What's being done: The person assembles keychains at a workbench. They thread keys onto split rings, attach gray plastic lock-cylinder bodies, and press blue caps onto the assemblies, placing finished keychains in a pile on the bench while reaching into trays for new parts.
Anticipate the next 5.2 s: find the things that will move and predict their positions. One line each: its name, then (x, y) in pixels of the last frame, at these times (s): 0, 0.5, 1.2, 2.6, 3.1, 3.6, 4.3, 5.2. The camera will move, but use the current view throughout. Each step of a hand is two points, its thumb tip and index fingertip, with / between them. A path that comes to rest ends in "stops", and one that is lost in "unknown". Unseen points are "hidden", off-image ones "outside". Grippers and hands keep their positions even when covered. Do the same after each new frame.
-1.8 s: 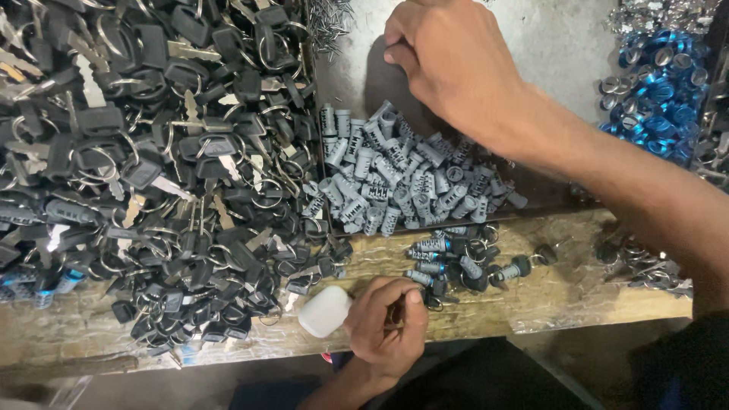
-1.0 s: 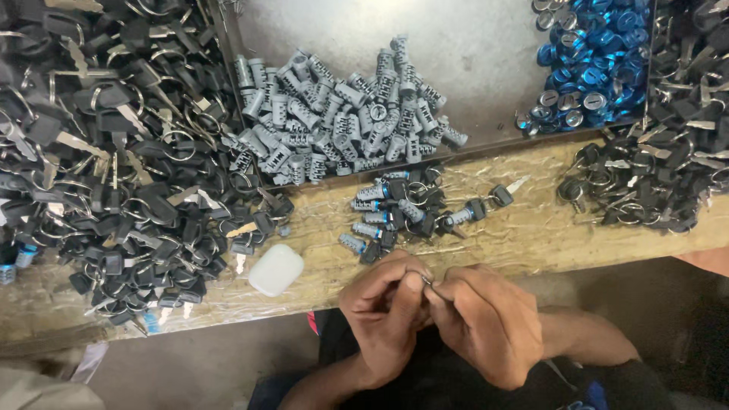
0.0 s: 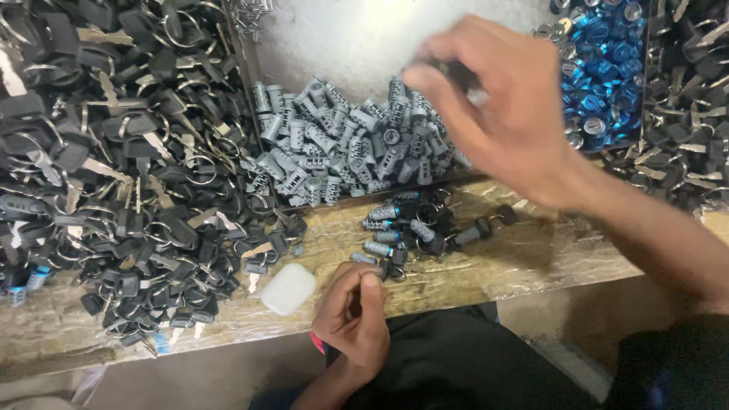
gray plastic lock cylinder: (462, 159) (462, 159) (462, 159) (462, 159) (476, 237) (460, 285) (447, 302) (374, 280)
left hand: (372, 276)/(375, 270) (382, 271)/(380, 264) (409, 279)/(420, 279) (416, 285)/(419, 287) (427, 275)/(438, 288) (439, 278)/(441, 287) (439, 305)/(436, 292) (370, 285)/(363, 274)
right hand: (417, 81)/(427, 78) (341, 14)/(353, 6) (425, 286)/(438, 279) (482, 180)/(485, 149) (487, 237)/(487, 214) (467, 289)/(462, 269) (449, 323)/(464, 299) (528, 98)/(522, 66)

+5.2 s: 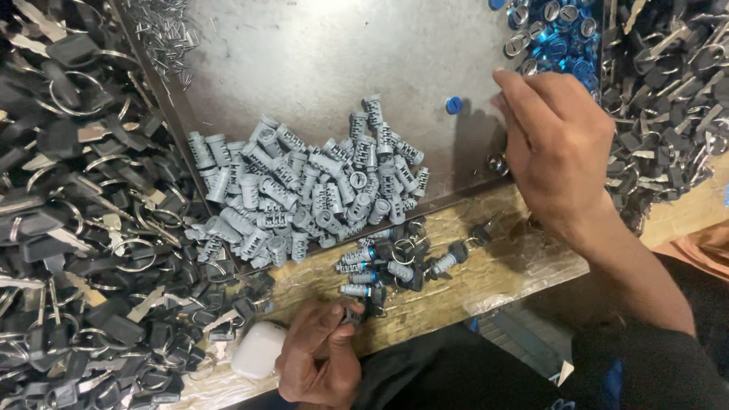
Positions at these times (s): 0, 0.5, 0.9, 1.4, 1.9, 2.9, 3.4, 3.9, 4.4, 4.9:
gray plastic lock cylinder: (350, 315) (429, 330) (434, 344) (442, 342) (408, 326) (439, 340) (451, 296) (464, 250) stops
blue cap: (453, 105) (439, 322) (444, 338) (442, 339) (409, 320) (441, 341) (454, 291) (466, 239) stops
key ring with black keys and capped cylinder: (458, 252) (458, 252) (458, 252) (458, 252) (480, 246) (460, 314) (474, 269) (456, 225) stops
left hand: (346, 317)/(337, 307) (412, 323)/(412, 319) (419, 342)/(419, 337) (437, 342)/(446, 331) (411, 322)/(407, 308) (427, 334)/(431, 319) (461, 286)/(451, 266) (453, 333)/(445, 334) (440, 318)/(435, 323) (388, 301)/(382, 292)
right hand: (487, 109)/(479, 78) (457, 310)/(462, 299) (448, 336)/(452, 325) (434, 349)/(440, 341) (494, 252)/(493, 231) (457, 313)/(467, 304) (475, 259)/(481, 252) (496, 12)/(497, 14) (446, 323)/(444, 311) (392, 32)/(386, 19)

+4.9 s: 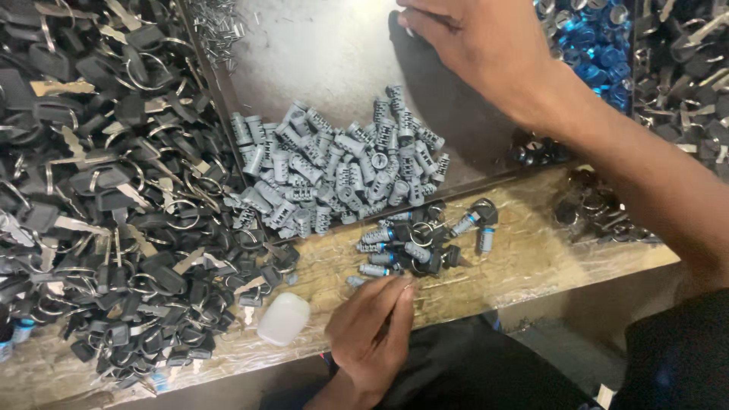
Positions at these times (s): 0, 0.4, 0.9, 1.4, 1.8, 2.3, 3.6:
tiny metal lock part: (450, 301) (449, 302) (449, 304) (448, 323) (414, 288) hidden (417, 287)
left hand: (409, 289)/(403, 279) (387, 289)/(395, 283) (437, 308)/(435, 302) (432, 311)/(438, 312) (402, 289)/(411, 289) (399, 283)/(407, 284) (415, 291)/(419, 287)
right hand: (422, 28)/(416, 16) (454, 151)/(454, 153) (458, 300)/(464, 295) (451, 310)/(465, 293) (365, 76)/(346, 68) unknown

